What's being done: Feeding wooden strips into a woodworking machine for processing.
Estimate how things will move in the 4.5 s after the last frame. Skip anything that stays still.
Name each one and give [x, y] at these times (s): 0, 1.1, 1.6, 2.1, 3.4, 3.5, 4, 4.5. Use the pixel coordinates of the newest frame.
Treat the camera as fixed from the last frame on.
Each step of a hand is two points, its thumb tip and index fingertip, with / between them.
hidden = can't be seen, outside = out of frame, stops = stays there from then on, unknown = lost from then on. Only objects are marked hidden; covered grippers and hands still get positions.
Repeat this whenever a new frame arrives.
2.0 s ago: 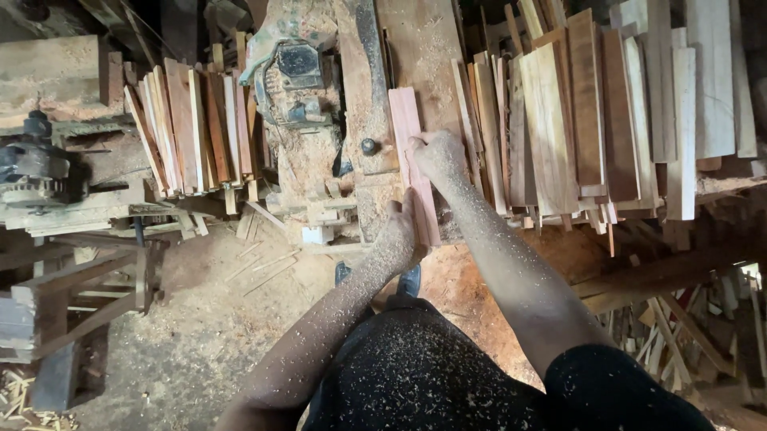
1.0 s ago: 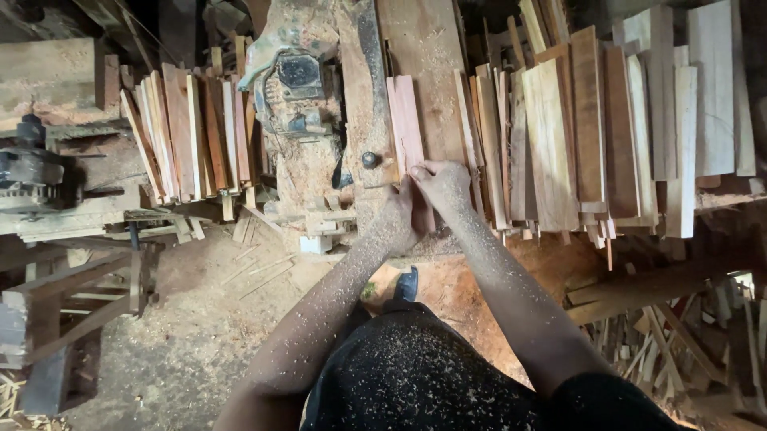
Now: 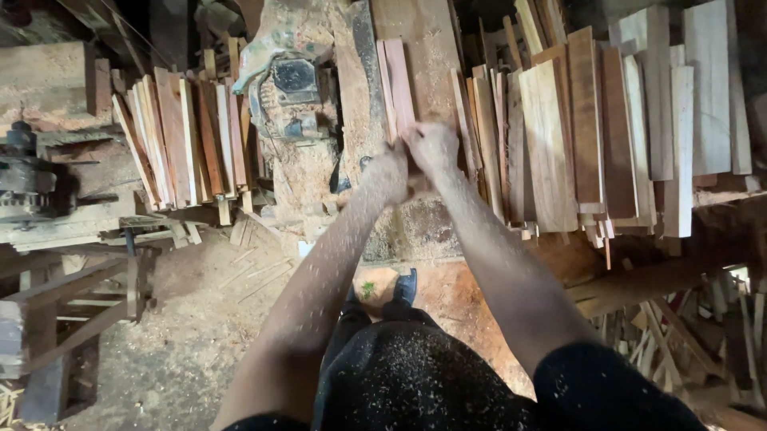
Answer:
pinkish wooden board: [401, 115] [469, 156] [417, 187] [409, 189] [403, 159] [403, 159] [400, 144] [399, 132]
left hand: [416, 190]/[401, 144] [450, 196]/[436, 166] [413, 210]/[409, 205] [403, 221]/[404, 214] [415, 224]/[403, 205] [422, 240]/[398, 195] [418, 227]/[398, 179] [411, 212]/[400, 168]
right hand: [402, 133]/[404, 133] [467, 164]/[481, 156] [410, 187]/[428, 176] [391, 186]/[406, 172] [385, 159]/[404, 157] [385, 155]/[403, 154] [385, 144]/[399, 146] [401, 157]/[408, 153]

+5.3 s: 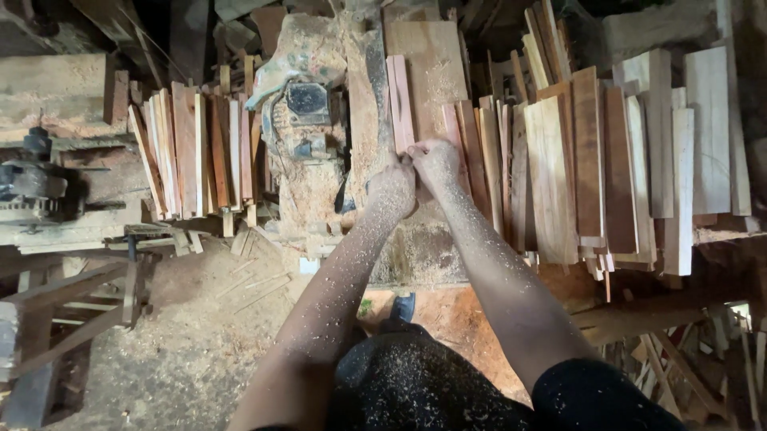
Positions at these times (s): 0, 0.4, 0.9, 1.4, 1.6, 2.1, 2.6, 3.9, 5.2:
pinkish wooden board: [403, 126] [407, 186] [440, 178] [412, 218] [413, 214] [412, 202] [408, 193] [402, 138] [455, 198]
left hand: [402, 189]/[407, 165] [430, 251]/[403, 223] [421, 220]/[402, 197] [420, 272]/[409, 258] [433, 291]/[399, 241] [420, 275]/[398, 231] [414, 263]/[400, 216] [411, 213]/[397, 182] [453, 211]/[453, 214]
right hand: [407, 150]/[411, 149] [414, 214]/[418, 213] [417, 196]/[432, 200] [409, 195]/[415, 191] [404, 193]/[411, 189] [405, 185]/[410, 182] [398, 172]/[404, 171] [391, 150]/[402, 149] [452, 214]/[459, 210]

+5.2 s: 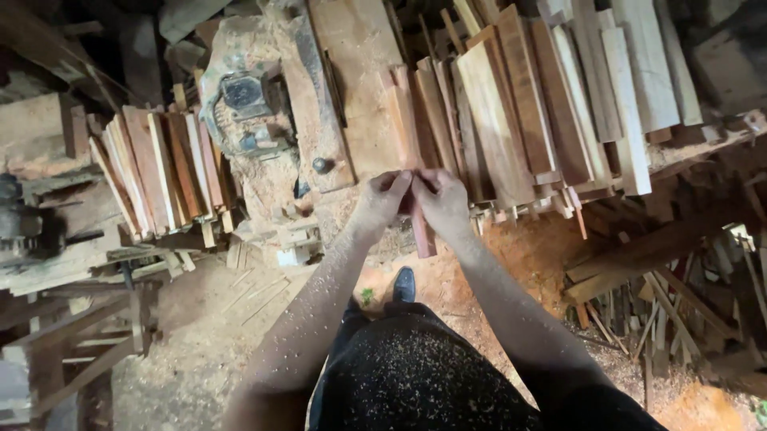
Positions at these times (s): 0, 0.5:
pinkish wooden board: [410, 162] [382, 180]
left hand: [410, 175]/[413, 178] [379, 177]/[387, 182]
right hand: [410, 178]/[418, 174] [381, 181]/[386, 179]

